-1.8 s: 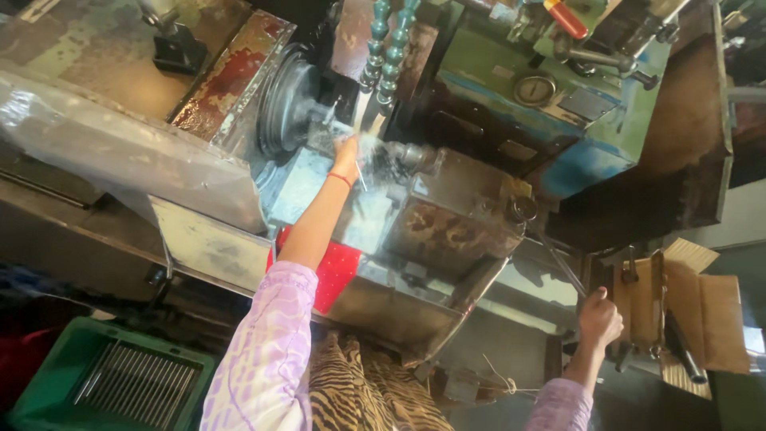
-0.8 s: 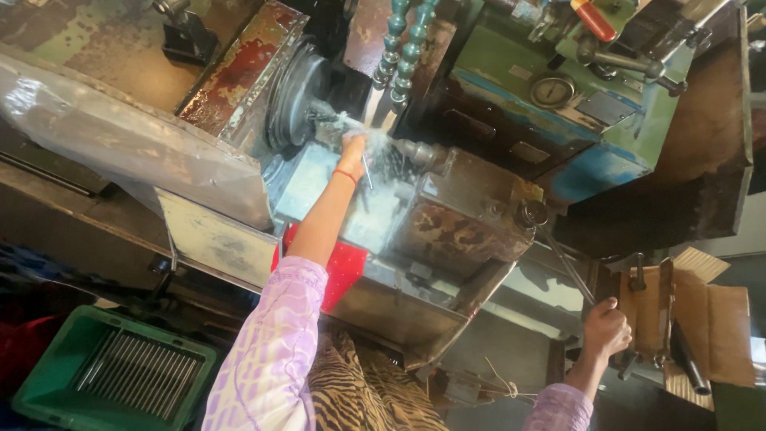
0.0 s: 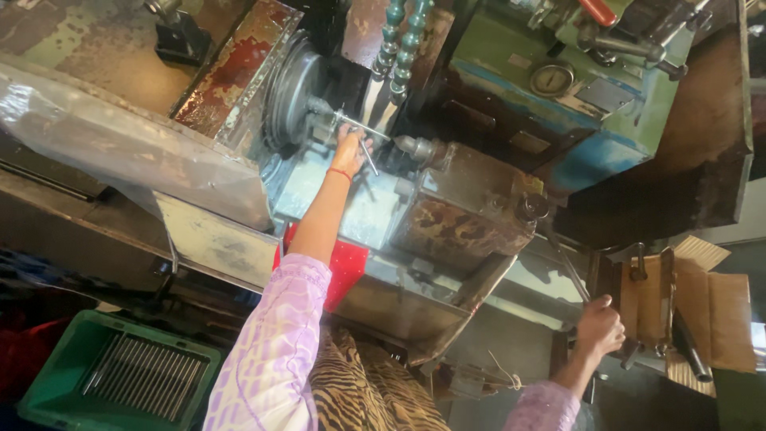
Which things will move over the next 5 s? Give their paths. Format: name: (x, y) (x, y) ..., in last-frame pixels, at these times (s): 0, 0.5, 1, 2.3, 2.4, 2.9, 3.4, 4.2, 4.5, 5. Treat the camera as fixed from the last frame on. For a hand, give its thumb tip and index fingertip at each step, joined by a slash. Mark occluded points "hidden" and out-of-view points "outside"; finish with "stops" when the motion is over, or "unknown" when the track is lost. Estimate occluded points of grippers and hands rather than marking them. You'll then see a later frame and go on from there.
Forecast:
steel rod: (364, 127) (384, 144) (367, 148) (266, 266) (238, 293) (144, 381) outside outside hidden hidden
steel rod: (365, 152) (392, 142) (372, 144) (364, 146) (364, 146) (364, 146) hidden hidden hidden hidden
metal ring clamp with screw: (340, 115) (367, 118) (348, 134) (268, 264) (239, 291) (139, 384) outside (156, 387) (209, 399) (205, 417)
metal ring clamp with screw: (352, 129) (377, 119) (355, 131) (327, 145) (327, 145) hidden hidden hidden hidden hidden
left hand: (366, 119)/(358, 110) (390, 120)/(379, 111) (375, 130)/(359, 119) (291, 262)/(288, 260) (261, 286)/(247, 283) (167, 353)/(169, 375) (139, 412)/(120, 430) (192, 422)/(197, 412) outside outside
right hand: (612, 289)/(599, 311) (621, 288)/(606, 308) (619, 287)/(604, 308) (465, 388)/(458, 383) (450, 377)/(442, 376) (190, 363)/(193, 373) (162, 383)/(162, 393) (206, 373)/(213, 362) (245, 386)/(252, 374) (241, 405)/(245, 392)

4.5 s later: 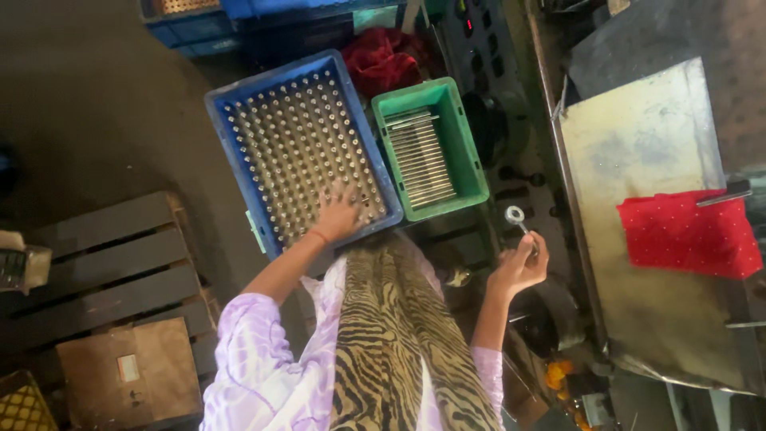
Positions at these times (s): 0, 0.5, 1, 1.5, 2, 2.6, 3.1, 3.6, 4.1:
steel rod: hidden (350, 194) (404, 191) (451, 220) (475, 210) (468, 237) (468, 239) (473, 252) (460, 179)
metal ring clamp with screw: (516, 217) (498, 223) (497, 208) (476, 202) (478, 210) (482, 232) (499, 224) (507, 236) (469, 179)
left hand: (367, 215)/(363, 199) (361, 210)/(360, 203) (405, 200)/(405, 200) (475, 210)/(485, 192) (486, 226)/(492, 210) (499, 254)/(497, 240) (514, 242)/(514, 234) (524, 254)/(522, 245) (476, 184)/(474, 179)
right hand: (529, 235)/(530, 232) (509, 242)/(512, 237) (510, 229)/(514, 223) (497, 227)/(500, 217) (516, 237)/(493, 249) (498, 269)/(506, 259) (506, 254)/(514, 257) (514, 289)/(516, 289) (481, 234)/(486, 238)

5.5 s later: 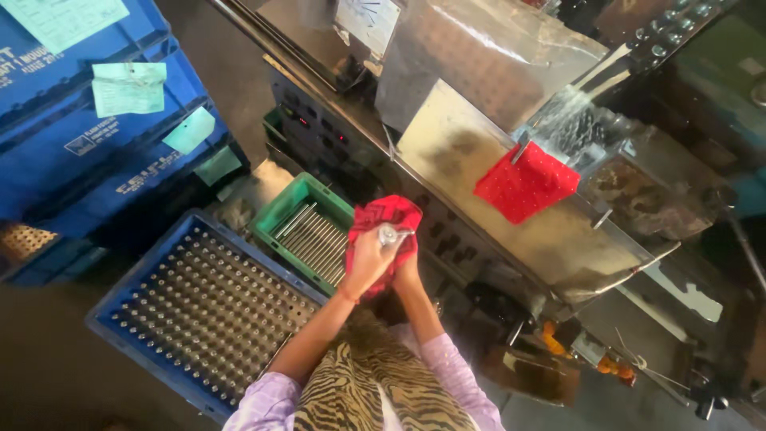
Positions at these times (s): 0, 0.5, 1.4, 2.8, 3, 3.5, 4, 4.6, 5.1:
long metal lever handle: (747, 249) (747, 249) (747, 249) (748, 261) (747, 259) (749, 260) (748, 262) (764, 268) (764, 268)
steel rod: hidden hidden (600, 94) (588, 103) (596, 101) (563, 97) (560, 95) (615, 81) (445, 169)
steel rod: (385, 238) (236, 181) (460, 198) (577, 121) (594, 108) (561, 102) (564, 100) (585, 96) (585, 96)
metal ring clamp with screw: (389, 235) (238, 171) (468, 207) (571, 93) (579, 89) (541, 88) (542, 87) (557, 81) (574, 75)
metal ring clamp with screw: hidden hidden hidden (569, 86) (571, 83) (535, 87) (532, 86) (600, 46) (439, 171)
crumpled red rag: (383, 233) (299, 211) (250, 196) stops
left hand: (402, 234)/(397, 230) (259, 168)/(256, 170) (468, 199)/(475, 187) (594, 95)/(583, 87) (597, 96)/(582, 84) (568, 93)/(545, 81) (567, 90)/(543, 79) (617, 63)/(603, 64) (458, 169)/(439, 175)
right hand: (403, 225)/(387, 220) (442, 241)/(435, 231) (712, 302)/(702, 298) outside/(755, 318) outside/(757, 317) outside/(754, 318) (761, 307)/(750, 323) (595, 384)/(585, 376) (582, 343)/(572, 340)

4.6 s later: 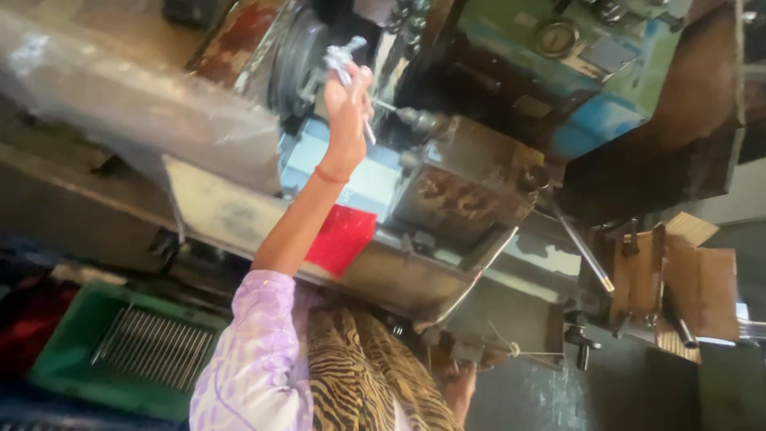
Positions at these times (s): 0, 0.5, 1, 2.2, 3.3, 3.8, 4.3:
steel rod: (357, 105) (213, 256) (153, 338) (170, 401) hidden hidden hidden
metal ring clamp with screw: (340, 57) (224, 246) (171, 322) (192, 324) (259, 357) (239, 369) (230, 368)
left hand: (365, 74)/(355, 76) (246, 237)/(228, 249) (188, 303)/(184, 331) (196, 376)/(198, 372) outside outside outside
right hand: (490, 369)/(480, 363) (465, 340)/(457, 338) (218, 308)/(220, 320) (223, 337)/(228, 326) (279, 365)/(282, 355) (260, 373)/(262, 361) (252, 373)/(256, 361)

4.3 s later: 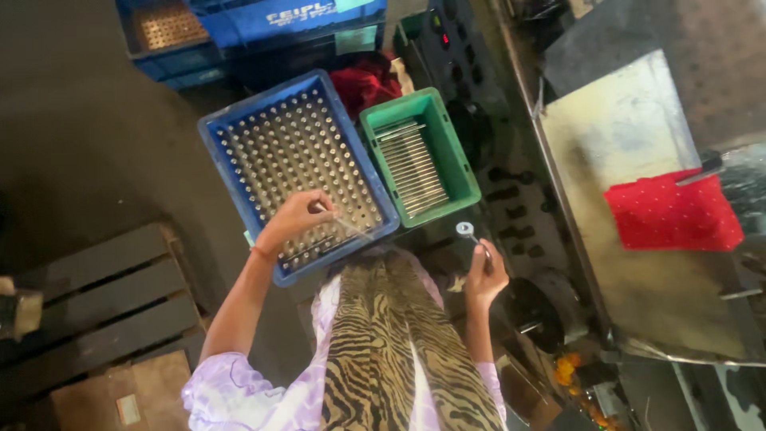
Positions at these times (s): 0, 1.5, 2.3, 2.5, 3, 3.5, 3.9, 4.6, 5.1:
steel rod: (343, 223) (481, 234) (463, 235) (464, 241) (477, 248) (516, 252) (547, 250) (627, 255) (713, 200)
metal ring clamp with screw: (466, 230) (487, 232) (496, 213) (500, 220) (507, 235) (524, 253) (557, 253) (635, 257) (742, 172)
left hand: (336, 220)/(333, 214) (493, 243)/(502, 223) (504, 213)/(504, 222) (508, 219)/(506, 226) (520, 255)/(518, 246) (535, 275)/(534, 260) (564, 275)/(563, 266) (652, 279)/(645, 273) outside/(756, 176)
right hand: (480, 248)/(484, 243) (524, 238)/(502, 254) (521, 251)/(514, 252) (521, 252)/(522, 251) (517, 263)/(523, 267) (525, 289)/(537, 284) (529, 303)/(533, 313) (606, 311)/(602, 309) outside

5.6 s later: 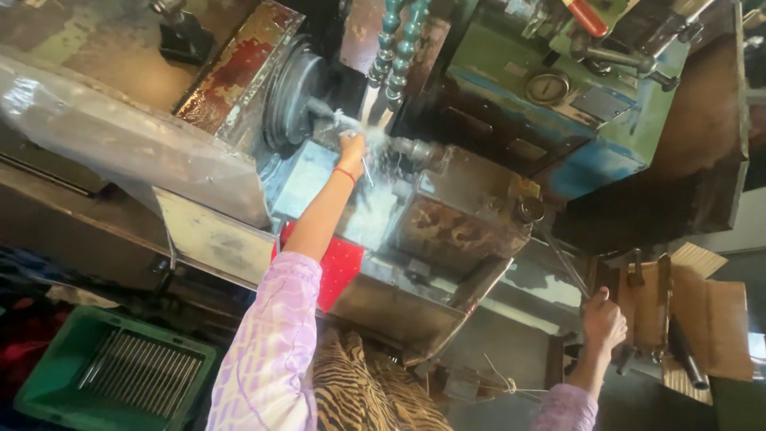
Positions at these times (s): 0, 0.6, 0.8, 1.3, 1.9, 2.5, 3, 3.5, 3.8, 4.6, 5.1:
long metal lever handle: (565, 263) (567, 271) (568, 266) (568, 264) (567, 265) (574, 273) (575, 280) (575, 280) (575, 280) hidden hidden
steel rod: (365, 129) (359, 137) (372, 141) (371, 139) (355, 133) (353, 131) (337, 155) (155, 329) (115, 352) (80, 407) (56, 427)
steel rod: (363, 163) (364, 156) (373, 155) (379, 139) (365, 130) (366, 129) (366, 128) (366, 128) (366, 128) hidden hidden
metal ring clamp with screw: (339, 117) (340, 122) (355, 122) (351, 122) (334, 122) (331, 122) (340, 142) (187, 307) (119, 346) (71, 412) (55, 426)
metal ring clamp with screw: (352, 135) (351, 134) (365, 129) (359, 122) (343, 119) (342, 118) (338, 116) (338, 116) hidden hidden hidden
left hand: (366, 125)/(361, 122) (365, 123)/(356, 118) (378, 119)/(368, 114) (384, 126)/(363, 112) (366, 120)/(340, 110) (362, 115)/(340, 107) (360, 144)/(358, 144) (219, 289)/(196, 292) (161, 315)/(148, 328) (135, 356)/(137, 375) (112, 358)/(116, 376)
right hand: (604, 281)/(599, 304) (605, 290)/(598, 311) (613, 287)/(603, 308) (617, 288)/(601, 311) (607, 291)/(600, 311) (591, 317)/(617, 320) (473, 388)/(465, 384) (422, 349)/(415, 347) (231, 373)/(228, 377) (154, 360)/(157, 373) (144, 362)/(142, 360)

